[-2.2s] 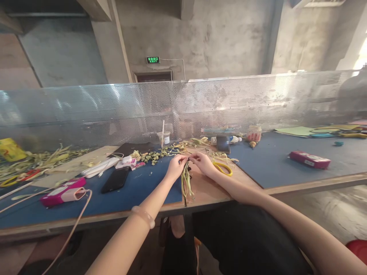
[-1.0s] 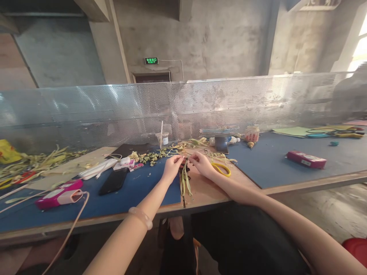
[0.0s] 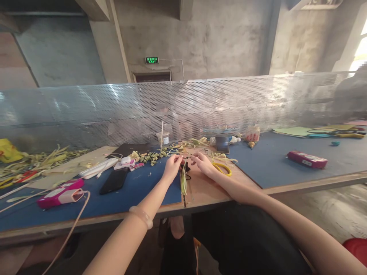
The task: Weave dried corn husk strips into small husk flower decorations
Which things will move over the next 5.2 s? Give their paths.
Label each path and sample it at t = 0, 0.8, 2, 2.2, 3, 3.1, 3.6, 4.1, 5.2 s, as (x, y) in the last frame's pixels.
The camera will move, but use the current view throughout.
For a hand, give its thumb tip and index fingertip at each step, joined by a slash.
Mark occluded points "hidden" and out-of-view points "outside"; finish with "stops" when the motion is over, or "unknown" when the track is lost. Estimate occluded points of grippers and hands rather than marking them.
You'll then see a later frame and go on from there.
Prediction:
bundle of corn husk strips: (183, 178) (183, 179) (183, 179) (183, 179) (184, 179) (184, 179) (182, 180) (180, 181) (175, 182)
left hand: (183, 157)/(183, 160) (189, 159)/(190, 166) (190, 162)/(192, 155) (190, 162)/(190, 155) (189, 163)/(189, 159) (189, 163)/(190, 160) (188, 164)/(190, 162) (190, 163)/(190, 165) (189, 166)/(192, 166)
right hand: (191, 156)/(191, 159) (190, 156)/(192, 167) (189, 156)/(192, 166) (190, 155)/(191, 165) (191, 160)/(191, 162) (191, 160)/(191, 162) (191, 160)/(190, 162) stops

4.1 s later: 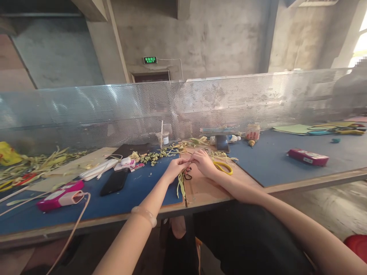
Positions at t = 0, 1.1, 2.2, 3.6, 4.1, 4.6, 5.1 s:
bundle of corn husk strips: (181, 181) (176, 182) (173, 182) (186, 213) (201, 218) (206, 215) (209, 208)
red and yellow scissors: (221, 167) (221, 167) (213, 168) (256, 184) (267, 201) (271, 202) (272, 198)
left hand: (191, 163)/(191, 165) (190, 166)/(192, 165) (191, 164)/(189, 165) (212, 183)/(210, 188) (223, 198)/(221, 199) (227, 187)/(229, 200) (231, 184)/(227, 189)
right hand: (191, 160)/(190, 164) (190, 162)/(192, 165) (209, 169)/(216, 169) (267, 198)/(263, 190) (291, 231)/(269, 203) (296, 232)/(274, 204) (295, 218)/(267, 205)

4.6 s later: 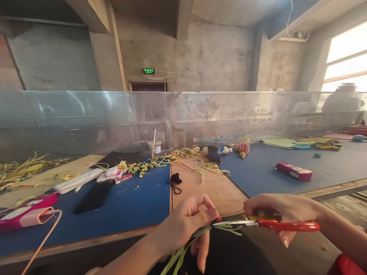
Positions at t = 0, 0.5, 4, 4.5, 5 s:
bundle of corn husk strips: (192, 241) (196, 231) (210, 190) (200, 194) (197, 195)
red and yellow scissors: (261, 223) (262, 219) hidden (233, 182) (233, 179)
left hand: (216, 206)/(217, 222) (220, 203)/(216, 209) (230, 178)/(230, 188) (217, 188)/(220, 187) (215, 188)/(213, 187)
right hand: (288, 260)/(265, 224) (285, 242)/(258, 225) unknown

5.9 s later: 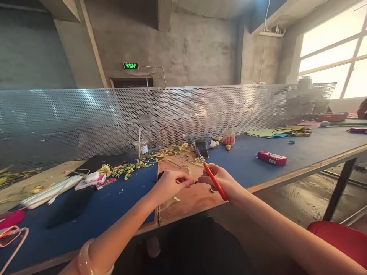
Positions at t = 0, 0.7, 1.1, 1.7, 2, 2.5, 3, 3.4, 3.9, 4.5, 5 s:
bundle of corn husk strips: (178, 192) (181, 190) (181, 190) (186, 186) (187, 186) (174, 177) (170, 182) (171, 183) stops
red and yellow scissors: (209, 172) (209, 171) (210, 171) (213, 171) (215, 171) (220, 177) (215, 179) (211, 181) (208, 181) stops
left hand: (193, 182)/(195, 185) (188, 181)/(191, 181) (190, 182)/(194, 180) (196, 189)/(194, 188) (197, 187)/(193, 186) (187, 172)/(181, 172) (187, 169)/(180, 169) (189, 171)/(182, 171) (191, 171)/(183, 171) stops
right hand: (200, 181)/(205, 175) (200, 180)/(204, 173) (201, 180)/(206, 174) (203, 179)/(207, 175) (203, 175)/(209, 174) (212, 183)/(222, 190) unknown

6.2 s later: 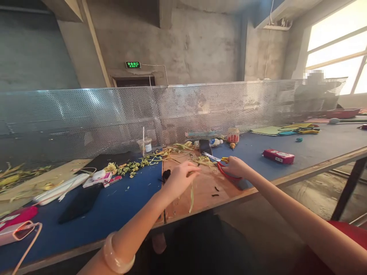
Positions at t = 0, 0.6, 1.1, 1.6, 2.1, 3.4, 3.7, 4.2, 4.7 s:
bundle of corn husk strips: (189, 188) (155, 178) (165, 176) (172, 169) (172, 160) (152, 168) (146, 169) (156, 163) (155, 167)
left hand: (198, 174)/(204, 172) (162, 164)/(164, 163) (170, 165)/(171, 160) (174, 159)/(174, 155) (175, 166)/(177, 164) (149, 160)/(151, 163) (142, 162)/(144, 165) (155, 157)/(158, 161) (151, 155)/(160, 163)
right hand: (220, 167)/(226, 167) (200, 195)/(196, 184) (231, 194)/(224, 191) (173, 150)/(177, 155) (177, 151)/(175, 158) (168, 174)/(170, 178) (172, 184)/(178, 186) (167, 145)/(163, 151) (147, 153)/(155, 155)

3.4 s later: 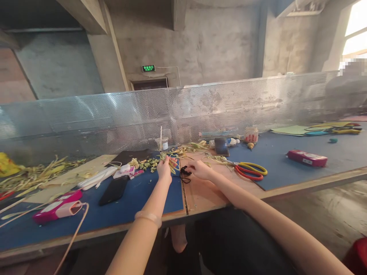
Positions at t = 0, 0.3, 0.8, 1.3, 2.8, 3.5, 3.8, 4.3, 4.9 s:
bundle of corn husk strips: (171, 163) (166, 164) (175, 159) (175, 163) (178, 161) (178, 152) (179, 152) (175, 154) (172, 152)
left hand: (168, 155)/(170, 158) (162, 158)/(164, 161) (175, 153)/(177, 157) (171, 152)/(179, 159) (176, 155)/(181, 160) (179, 159)/(180, 158) stops
right hand: (187, 170)/(189, 174) (192, 178)/(197, 181) (186, 142)/(182, 148) (168, 149)/(174, 151) (183, 158)/(179, 155) (175, 148)/(175, 154) (181, 145)/(177, 150) (181, 146)/(178, 151) (187, 142)/(184, 145)

